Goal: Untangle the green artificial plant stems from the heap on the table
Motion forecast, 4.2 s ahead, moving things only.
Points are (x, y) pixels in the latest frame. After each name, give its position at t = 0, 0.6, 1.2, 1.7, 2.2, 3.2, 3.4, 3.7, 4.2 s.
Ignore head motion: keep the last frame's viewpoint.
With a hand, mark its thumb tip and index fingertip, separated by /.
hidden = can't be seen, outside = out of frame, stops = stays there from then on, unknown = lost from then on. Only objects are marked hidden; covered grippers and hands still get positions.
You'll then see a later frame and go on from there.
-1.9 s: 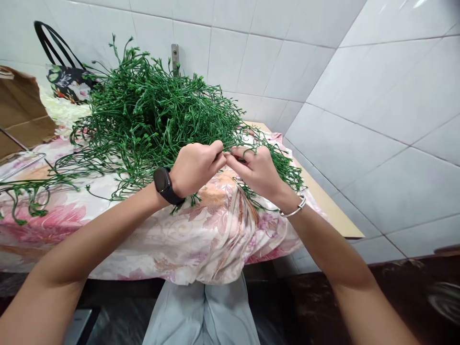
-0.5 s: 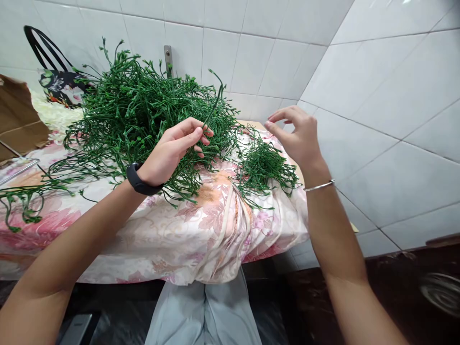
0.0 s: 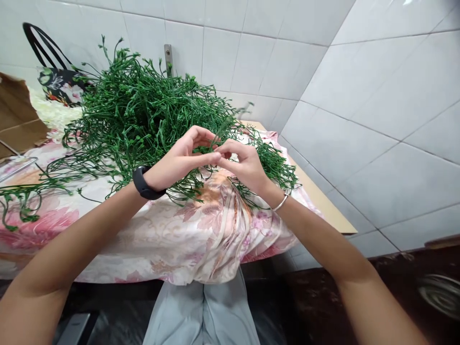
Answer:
green artificial plant stem: (226, 137) (220, 153) (216, 158) (216, 157) (220, 156) (214, 168) (210, 157) (206, 156) (222, 152)
left hand: (220, 154)/(218, 141) (211, 155)/(216, 141) (216, 164)/(220, 156) (214, 160)/(221, 154) (218, 160)/(222, 155) (219, 158)/(210, 170) (217, 145)/(211, 155) (199, 149)/(214, 155) (223, 162)/(230, 146)
right hand: (213, 157)/(215, 159) (233, 147)/(234, 154) (222, 159)/(223, 153) (224, 153)/(221, 151) (224, 158)/(223, 157) (270, 126)/(267, 135) (319, 107)/(312, 108) (271, 134)/(269, 137) (223, 157)/(226, 161)

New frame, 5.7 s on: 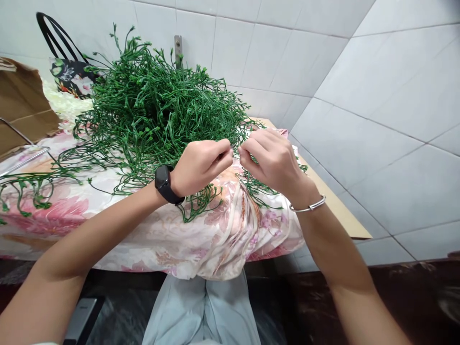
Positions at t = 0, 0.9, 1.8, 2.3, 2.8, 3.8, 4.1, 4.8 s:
green artificial plant stem: (234, 153) (215, 155) hidden hidden hidden hidden hidden hidden
small tangle of green stems: (198, 202) (198, 202) (216, 183) (275, 141) (251, 171) (243, 164) (237, 156) (232, 157)
left hand: (232, 154)/(220, 166) (215, 144)/(232, 135) (228, 141)/(224, 112) (200, 107)/(195, 84) (239, 184)/(256, 142) (236, 164)/(246, 137) (232, 156)/(236, 144) (230, 157)/(223, 153)
right hand: (240, 150)/(241, 159) (280, 132)/(277, 132) (228, 163)/(231, 162) (278, 127)/(271, 132) (246, 153)/(241, 161) (241, 161)/(243, 161) (244, 160)/(239, 160) (241, 152)/(238, 155)

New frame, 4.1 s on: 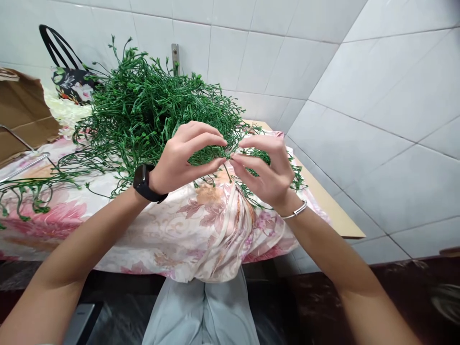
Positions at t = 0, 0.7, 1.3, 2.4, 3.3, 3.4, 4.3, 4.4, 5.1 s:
small tangle of green stems: (227, 159) (223, 159) (204, 162) (220, 162) (217, 163) (219, 163) (219, 166) (219, 165) (213, 187)
left hand: (223, 159)/(227, 148) (222, 159)/(216, 156) (213, 153)/(207, 159) (211, 160)/(213, 156) (223, 173)/(214, 161) (225, 169)/(220, 155) (227, 158)/(215, 167) (229, 157)/(215, 166) (215, 188)/(211, 196)
right hand: (235, 163)/(230, 162) (233, 155)/(230, 158) (310, 112)/(303, 117) (230, 166)/(233, 165) (228, 165)/(232, 167) (229, 164)/(231, 158) (244, 139)/(243, 145) (248, 137)/(246, 145) (329, 117)/(320, 121)

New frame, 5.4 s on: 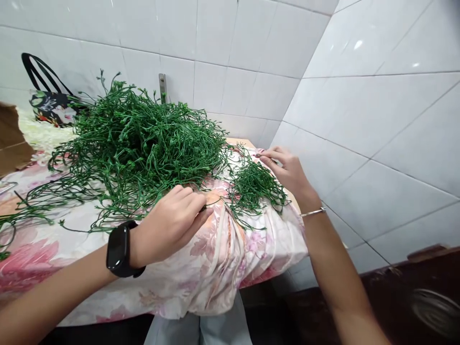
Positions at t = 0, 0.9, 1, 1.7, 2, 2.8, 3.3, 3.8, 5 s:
small tangle of green stems: (205, 205) (199, 160) (198, 161) (198, 173) (203, 175) (206, 181) (204, 181) (186, 180) (196, 185)
left hand: (210, 211)/(199, 219) (198, 162)/(198, 152) (197, 162)/(195, 152) (196, 171)/(200, 171) (207, 180)/(202, 172) (207, 177)/(206, 183) (207, 174)/(200, 183) (193, 166)/(191, 172) (201, 177)/(216, 160)
right hand: (261, 157)/(256, 157) (209, 152)/(208, 152) (204, 158)/(204, 156) (210, 178)/(216, 181) (210, 178)/(212, 177) (208, 177)/(209, 184) (207, 175)/(211, 182) (284, 134)/(281, 139) (205, 183)/(204, 180)

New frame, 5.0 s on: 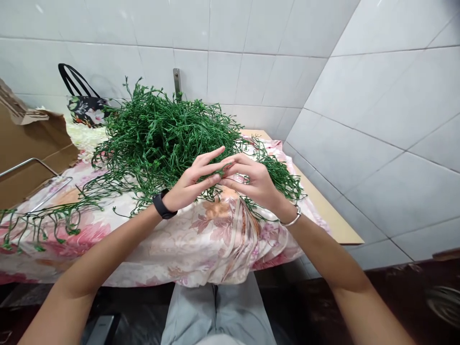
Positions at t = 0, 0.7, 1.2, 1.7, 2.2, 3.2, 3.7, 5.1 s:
small tangle of green stems: (216, 184) (218, 181) (217, 182) (221, 182) (225, 172) (217, 174) hidden hidden
tangled bunch of green stems: hidden hidden hidden hidden hidden (209, 187) (218, 179) (258, 146)
left hand: (219, 177)/(233, 161) (217, 174)/(215, 172) (221, 177)/(220, 182) (224, 178)/(215, 186) (223, 172)/(213, 182) (219, 160)/(227, 164) (223, 170)/(225, 161) (206, 156)/(206, 155)
right hand: (224, 182)/(223, 179) (228, 178)/(230, 175) (224, 179)/(221, 180) (227, 174)/(229, 177) (231, 165)/(230, 168) (265, 144)/(260, 149) (234, 160)/(238, 159) (271, 131)/(268, 137)

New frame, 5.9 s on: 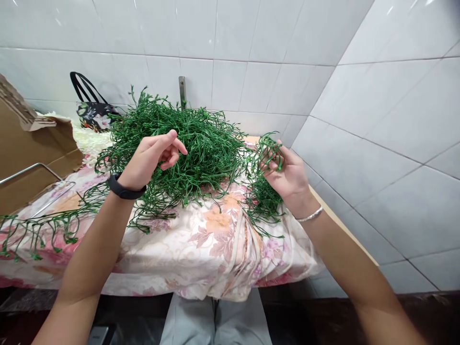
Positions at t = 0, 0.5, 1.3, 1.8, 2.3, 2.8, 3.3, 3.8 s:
tangled bunch of green stems: (266, 154) (225, 183) (221, 191) (215, 182) (220, 200) (211, 203) (220, 197) (225, 194)
left hand: (176, 130)/(185, 154) (229, 195)/(222, 176) (221, 186)/(233, 174) (211, 179)/(213, 174) (226, 192)/(224, 191) (219, 190)/(221, 185) (225, 192)/(225, 188) (226, 192)/(226, 197)
right hand: (276, 140)/(276, 148) (247, 168)/(236, 170) (235, 177)/(236, 171) (242, 168)/(243, 167) (227, 186)/(226, 186) (226, 188)/(226, 188) (223, 200)/(228, 195) (229, 194)/(236, 199)

